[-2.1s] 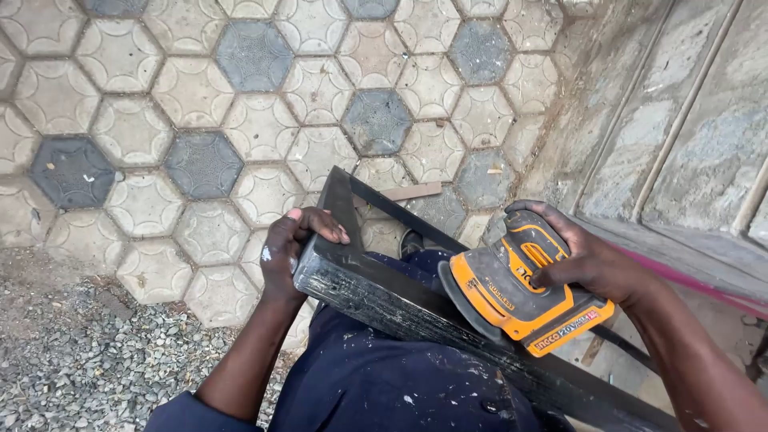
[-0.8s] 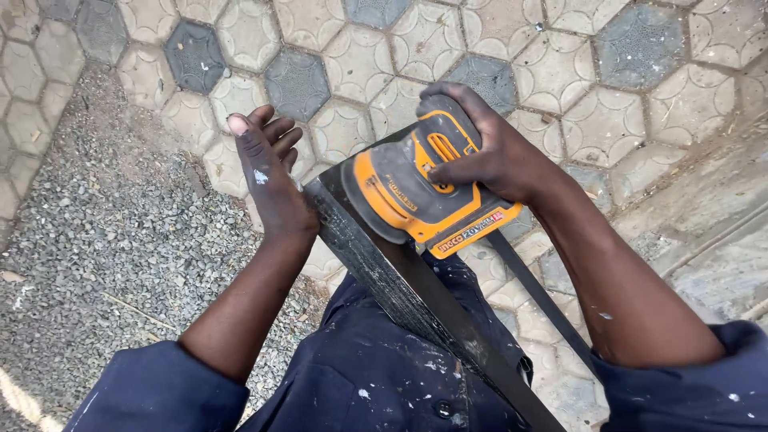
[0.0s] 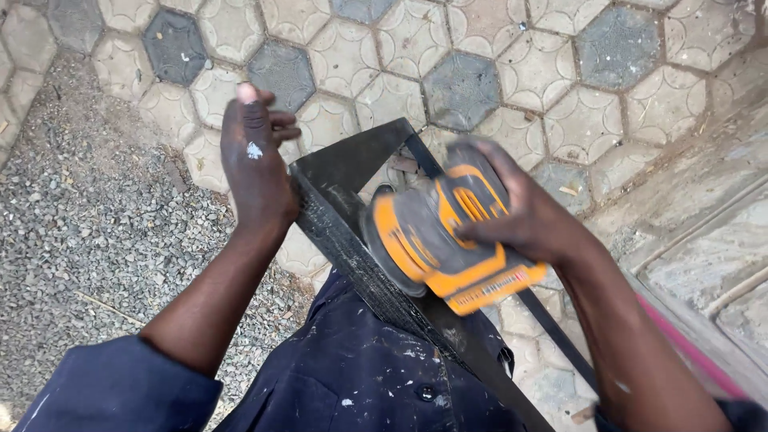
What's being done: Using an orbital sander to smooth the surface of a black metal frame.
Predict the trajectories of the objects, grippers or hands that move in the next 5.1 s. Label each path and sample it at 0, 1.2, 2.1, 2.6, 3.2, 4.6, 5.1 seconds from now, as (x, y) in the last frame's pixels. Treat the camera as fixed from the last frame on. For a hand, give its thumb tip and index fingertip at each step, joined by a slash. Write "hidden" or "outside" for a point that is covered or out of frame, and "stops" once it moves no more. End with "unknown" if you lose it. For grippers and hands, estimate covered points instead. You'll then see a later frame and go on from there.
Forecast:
orange and grey orbital sander: (450, 238) (403, 146) (382, 168) (498, 294) (393, 170) (578, 312) (663, 372)
black metal frame: (390, 288) (388, 274) (383, 289) (374, 271) (392, 293) (448, 295) (490, 307)
left hand: (248, 100)/(275, 101) (225, 101)/(262, 93) (214, 115)/(240, 99) (284, 113)/(309, 137) (231, 105)/(282, 103) (360, 191)/(309, 120) (375, 152)/(380, 102)
right hand: (459, 233)/(458, 144) (407, 143)/(395, 46) (395, 166)/(386, 68) (509, 298)/(501, 218) (410, 163)/(399, 64) (603, 309)/(577, 213) (676, 392)/(701, 268)

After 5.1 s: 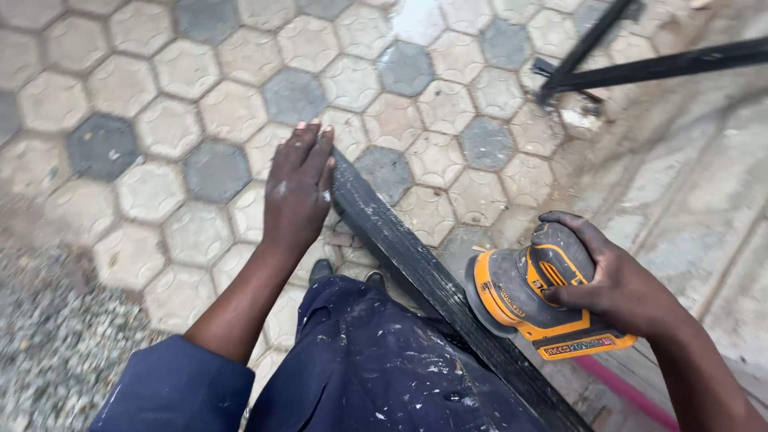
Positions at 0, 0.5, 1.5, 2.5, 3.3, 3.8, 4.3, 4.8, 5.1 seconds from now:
orange and grey orbital sander: (546, 292) (572, 336) (415, 314) (375, 249) (451, 371) (373, 280) (400, 277) (341, 186) (382, 238)
black metal frame: (426, 274) (481, 265) (468, 252) (459, 246) (492, 326) (487, 318) (461, 248) (491, 250) (500, 272)
left hand: (330, 161)/(331, 130) (402, 218)/(405, 168) (418, 173)/(420, 181) (407, 176)/(435, 189) (511, 348)/(529, 342) (513, 340)/(528, 336) (530, 303)/(540, 310) (484, 254)/(510, 248) (493, 255)/(519, 268)
right hand: (554, 297)/(545, 220) (569, 344)/(643, 293) (421, 325)/(441, 378) (381, 265)/(386, 307) (463, 394)/(462, 425) (374, 296)/(381, 331) (398, 286)/(414, 343) (340, 197)/(353, 247) (380, 250)/(391, 297)

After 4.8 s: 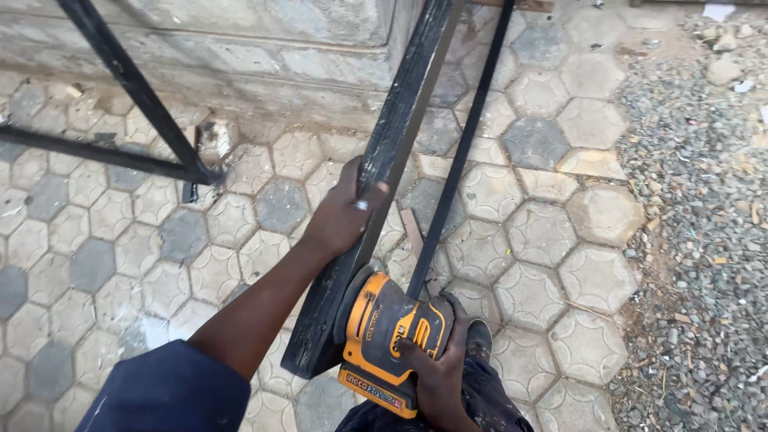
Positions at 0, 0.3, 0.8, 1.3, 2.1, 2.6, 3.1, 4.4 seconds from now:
orange and grey orbital sander: (391, 342) (419, 275) (476, 132) (488, 67) (496, 37) outside (497, 46) outside
black metal frame: (378, 174) (394, 156) (438, 60) (434, 44) (450, 3) (468, 10) outside outside
left hand: (386, 180)/(367, 156) (382, 172)/(380, 140) (437, 51)/(430, 49) (421, 52)/(407, 66) (440, 77)/(407, 37) (443, 17)/(433, 42) outside outside
right hand: (402, 339)/(441, 297) (431, 273)/(468, 237) (493, 120)/(512, 103) (497, 45)/(523, 47) (512, 23)/(534, 9) outside (513, 29)/(532, 24) outside

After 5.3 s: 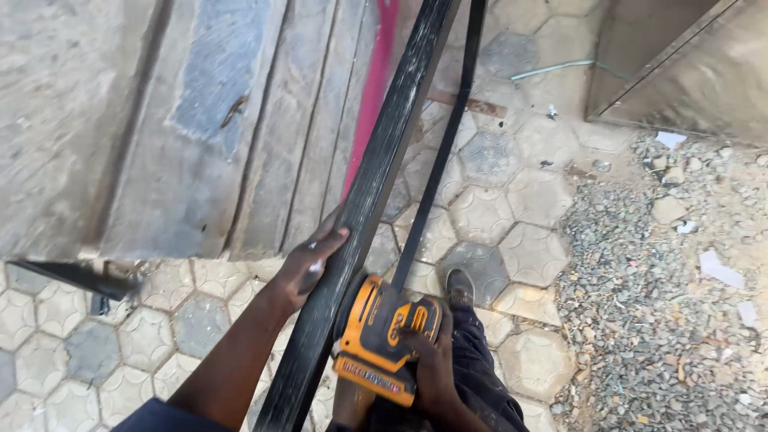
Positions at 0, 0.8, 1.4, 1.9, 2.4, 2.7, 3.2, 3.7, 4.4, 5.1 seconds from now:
orange and grey orbital sander: (384, 338) (504, 113) (442, 240) (391, 332) (435, 246) (476, 168) (526, 88) (526, 33) outside outside
black metal frame: (360, 210) (444, 100) (394, 194) (361, 233) (393, 185) (428, 121) (469, 56) outside outside outside
left hand: (343, 230)/(349, 202) (429, 118)/(420, 111) (400, 163)/(393, 150) (350, 216)/(351, 198) (376, 209)/(363, 202) (410, 117)/(403, 149) (438, 109)/(428, 104) outside outside outside
right hand: (403, 334)/(423, 301) (523, 103)/(537, 86) (453, 250)/(483, 204) (405, 350)/(431, 289) (454, 245)/(475, 213) (497, 168)/(514, 140) (543, 85)/(558, 66) (546, 24)/(559, 12) outside outside

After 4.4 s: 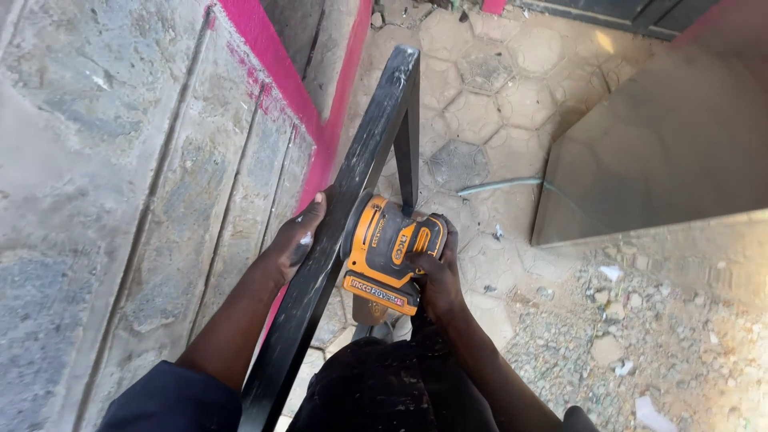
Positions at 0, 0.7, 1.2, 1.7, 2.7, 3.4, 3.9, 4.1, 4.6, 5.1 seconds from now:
orange and grey orbital sander: (391, 254) (443, 112) (454, 114) (449, 93) (359, 95) (365, 22) (384, 29) outside (361, 26) outside
black metal frame: (342, 210) (363, 166) (383, 143) (369, 147) (299, 65) (288, 43) (304, 40) (301, 57) (282, 38) (286, 28)
left hand: (321, 191)/(341, 204) (356, 101)/(355, 111) (411, 89)/(389, 88) (379, 75)/(376, 109) (296, 60)/(278, 54) outside/(321, 22) outside/(341, 22) outside/(335, 25) outside/(321, 20) outside/(329, 20)
right hand: (407, 257)/(433, 220) (457, 113)/(476, 88) (471, 114)/(488, 92) (464, 91)/(483, 59) (370, 89)/(393, 69) (368, 5)/outside (388, 16)/(357, 8) outside (359, 9)/(339, 3) outside

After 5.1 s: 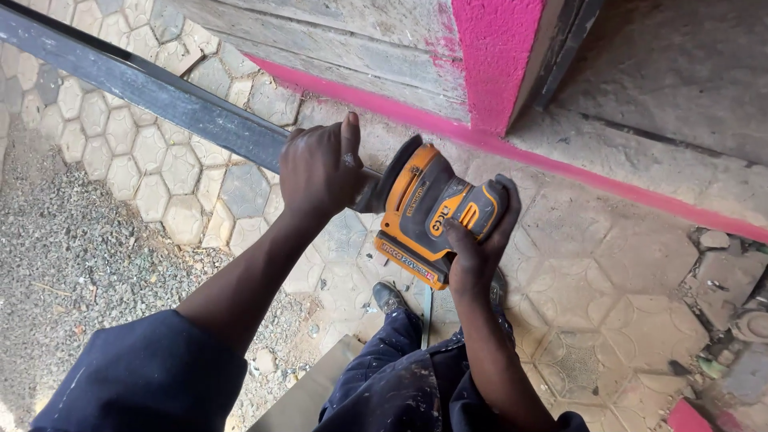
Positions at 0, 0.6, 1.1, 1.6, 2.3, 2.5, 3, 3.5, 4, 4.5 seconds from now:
orange and grey orbital sander: (434, 214) (423, 243) (404, 264) (426, 246) (434, 229) (431, 240) (421, 239) (436, 230) (424, 233) (439, 190)
black metal frame: (198, 110) (209, 127) (228, 134) (232, 128) (216, 147) (209, 147) (190, 142) (190, 127) (197, 133) (253, 91)
left hand: (353, 115)/(347, 169) (350, 122)/(346, 172) (353, 119)/(347, 165) (354, 114)/(353, 169) (340, 139)/(344, 188) (342, 146)/(341, 194) (340, 145)/(341, 194) (331, 134)/(331, 167) (259, 154)/(285, 148) (340, 133)/(373, 120)
right hand: (454, 218)/(506, 182) (434, 256)/(490, 209) (416, 284)/(466, 232) (444, 247)/(476, 219) (454, 227)/(484, 203) (450, 238)/(481, 215) (439, 250)/(499, 204) (455, 234)/(493, 202) (438, 238)/(480, 196) (451, 208)/(505, 146)

